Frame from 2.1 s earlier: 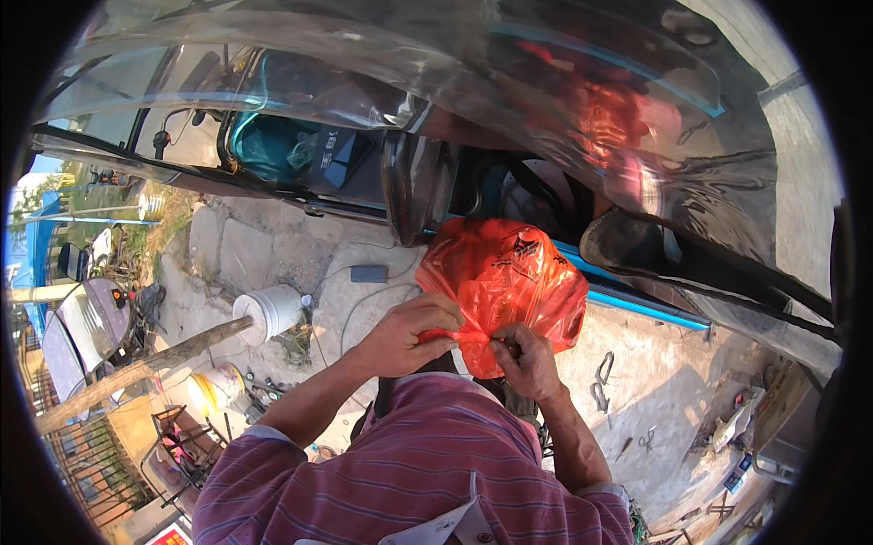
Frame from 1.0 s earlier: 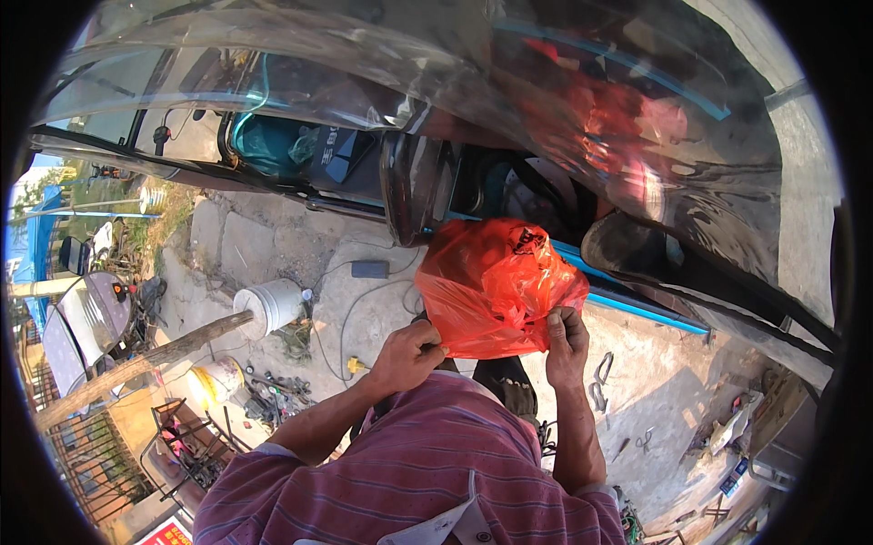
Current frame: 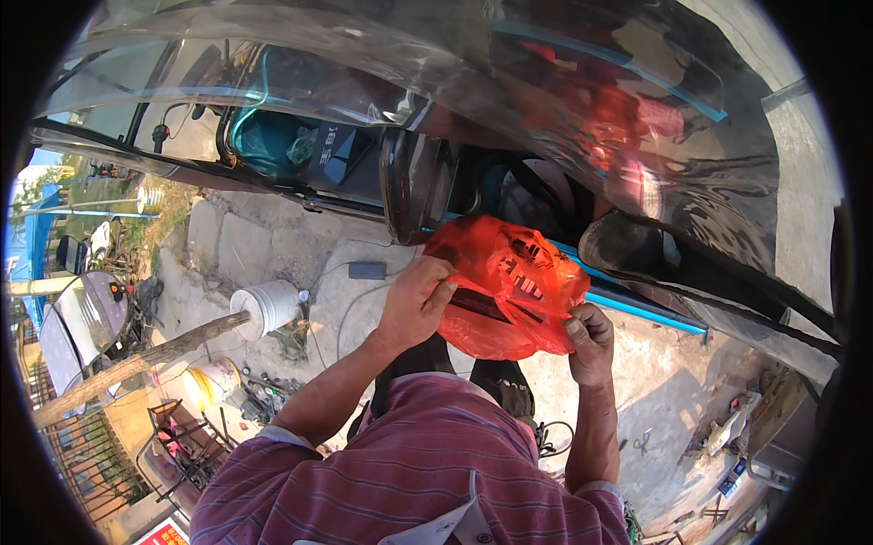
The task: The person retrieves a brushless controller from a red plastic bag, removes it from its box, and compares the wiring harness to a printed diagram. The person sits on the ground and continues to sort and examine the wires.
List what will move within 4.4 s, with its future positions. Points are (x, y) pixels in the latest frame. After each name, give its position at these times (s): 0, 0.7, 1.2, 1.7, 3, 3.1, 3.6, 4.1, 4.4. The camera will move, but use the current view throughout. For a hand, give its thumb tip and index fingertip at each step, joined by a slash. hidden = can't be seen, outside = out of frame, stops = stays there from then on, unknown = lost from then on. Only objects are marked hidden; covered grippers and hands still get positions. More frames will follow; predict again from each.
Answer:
red plastic bag: (507, 286) (512, 278) (508, 276) (525, 277) (537, 213) (530, 218) stops
black brushless controller box: hidden hidden hidden hidden (655, 402) (628, 417) (580, 463) (676, 485) (691, 467)
left hand: (450, 283)/(445, 280) (451, 277)/(453, 274) (468, 299)/(469, 297) (465, 278)/(463, 265) (514, 179)/(512, 175) (510, 196)/(509, 186) (541, 467)/(573, 423) (657, 508)/(656, 476) (703, 466)/(688, 458)
right hand: (570, 323)/(568, 326) (459, 310)/(456, 300) (435, 294)/(436, 289) (462, 298)/(463, 284) (707, 491)/(749, 452) (688, 483)/(718, 454) (615, 501)/(632, 489) (602, 518)/(610, 504) (601, 504)/(604, 495)

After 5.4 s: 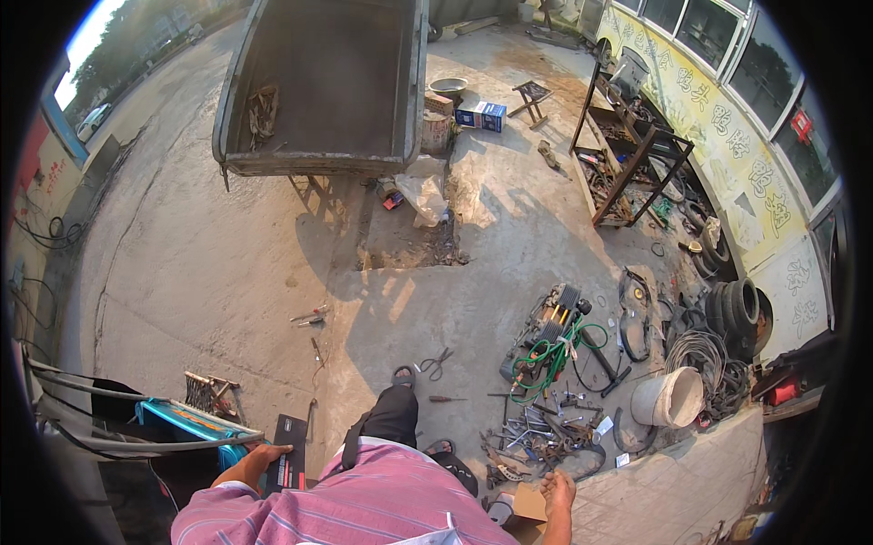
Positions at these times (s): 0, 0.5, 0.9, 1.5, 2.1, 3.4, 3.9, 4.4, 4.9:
black brushless controller box: (288, 454) (332, 322) (382, 227) (436, 174) (458, 103) (476, 64) (469, 26) (461, 3) outside
left hand: (292, 448)/(286, 459) (339, 319)/(322, 326) (390, 220)/(373, 230) (444, 173)/(421, 187) (464, 96)/(446, 106) (479, 59)/(466, 66) (473, 24)/(462, 28) (471, 3)/(456, 5) (465, 0)/(451, 0)
right hand: (558, 473)/(557, 470) (533, 334)/(533, 337) (546, 333)/(545, 338) (595, 153)/(594, 157) (575, 136)/(576, 142) (565, 82)/(565, 87) (488, 27)/(491, 35) outside/(458, 5) outside/(444, 1)

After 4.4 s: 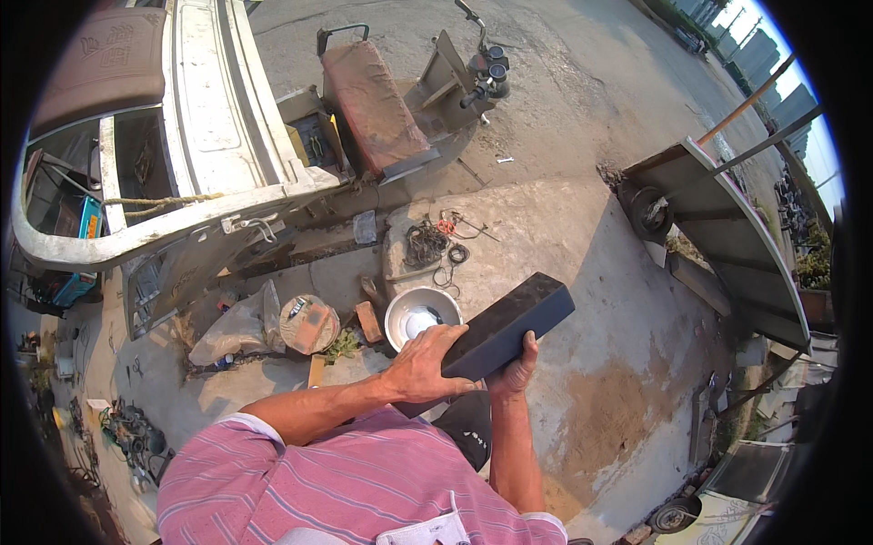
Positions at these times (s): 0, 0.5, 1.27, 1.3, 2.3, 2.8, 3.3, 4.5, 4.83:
black brushless controller box: (491, 338) (557, 279) (548, 270) (547, 270) (551, 280) (555, 279) (549, 287) (608, 245) (608, 248)
white wiring diagram card: hidden hidden hidden hidden hidden hidden hidden (516, 312) (538, 323)
left hand: (468, 390)/(463, 327) (535, 346)/(513, 288) (497, 315)/(483, 295) (495, 317)/(484, 299) (457, 364)/(462, 340) (484, 358)/(483, 337) (462, 356)/(468, 344) (560, 307)/(565, 301) (569, 299)/(570, 292)
right hand: (532, 336)/(513, 319) (601, 259)/(570, 247) (598, 243)/(571, 230) (601, 242)/(574, 228) (614, 244)/(585, 226) (613, 300)/(573, 261) (629, 279)/(588, 245) (659, 219)/(634, 207) (648, 217)/(626, 209)

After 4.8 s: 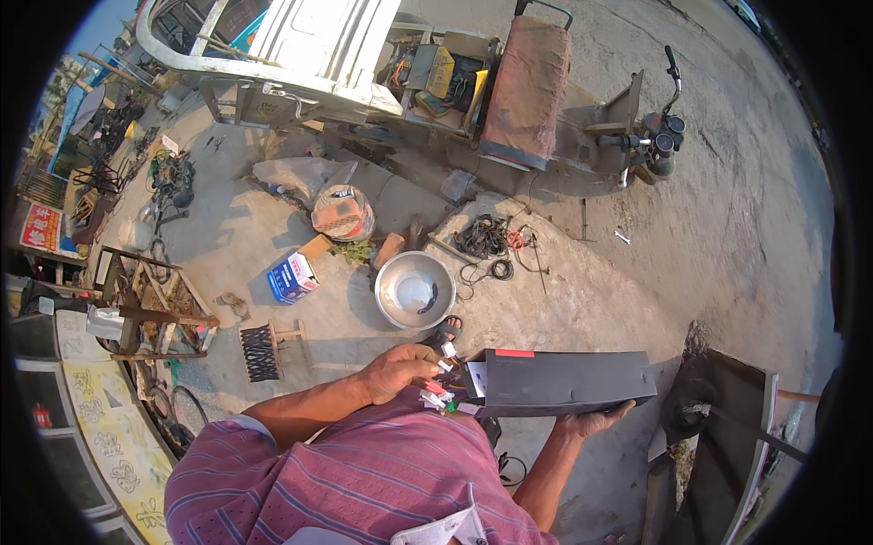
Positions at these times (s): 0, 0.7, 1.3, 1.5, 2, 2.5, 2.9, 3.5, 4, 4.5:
black brushless controller box: (565, 381) (573, 311) (626, 282) (637, 274) (640, 255) (640, 264) (615, 269) (543, 285) (515, 299) (519, 283)
controller with multicolored wiring harness: (443, 386) (462, 316) (557, 260) (573, 263) (571, 242) (574, 252) (558, 298) (528, 358) (492, 346) (494, 327)
white wiring diagram card: (476, 379) (480, 341) (542, 314) (551, 313) (537, 283) (412, 267) (412, 267) (412, 267) (410, 289) (422, 281)
left hand: (436, 366)/(451, 366) (454, 281)/(462, 285) (570, 274)/(556, 246) (582, 281)/(572, 242) (549, 254)/(544, 237) (550, 269)/(550, 251) (551, 316)/(548, 302) (461, 311)/(459, 310) (416, 302)/(405, 305) (424, 292)/(417, 296)
right hand: (635, 401)/(628, 369) (642, 319)/(629, 296) (680, 289)/(669, 269) (686, 276)/(675, 259) (684, 253)/(670, 236) (681, 262)/(669, 246) (657, 252)/(629, 237) (564, 272)/(533, 273) (521, 294)/(505, 293) (529, 277)/(511, 280)

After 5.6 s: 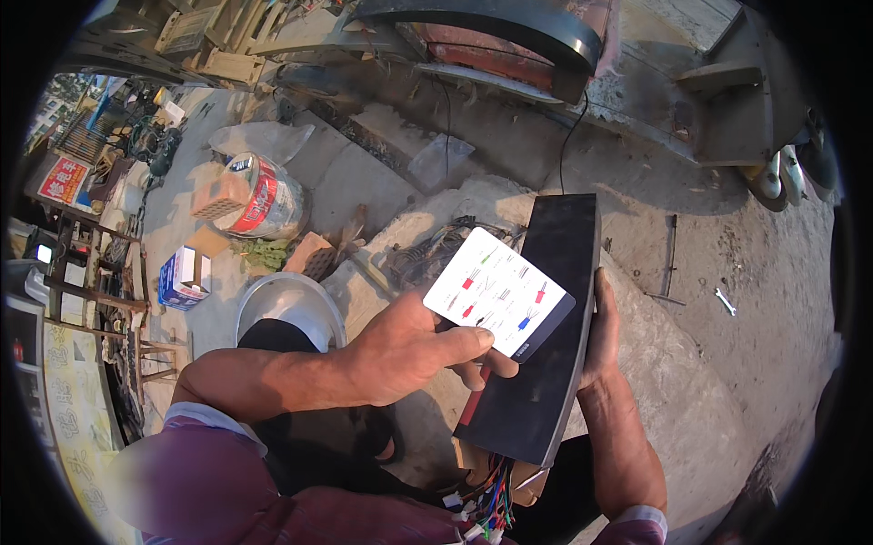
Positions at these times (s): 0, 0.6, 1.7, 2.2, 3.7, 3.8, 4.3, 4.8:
black brushless controller box: (535, 341) (498, 382) (394, 481) stops
controller with multicolored wiring harness: (488, 501) (505, 523) hidden hidden hidden hidden hidden hidden
white wiring diagram card: (498, 294) (519, 279) (488, 379) (492, 365) (493, 388) stops
left hand: (493, 333)/(516, 305) (498, 320)/(523, 301) (466, 415)/(463, 400) (457, 377)/(458, 363) (446, 415)/(458, 395) (446, 416)/(460, 396) (447, 415)/(466, 395) (445, 413)/(467, 391)
right hand: (603, 271)/(545, 265) (545, 298)/(486, 312) (495, 419)/(466, 441) (469, 441)/(453, 447) (487, 426)/(449, 450) stops

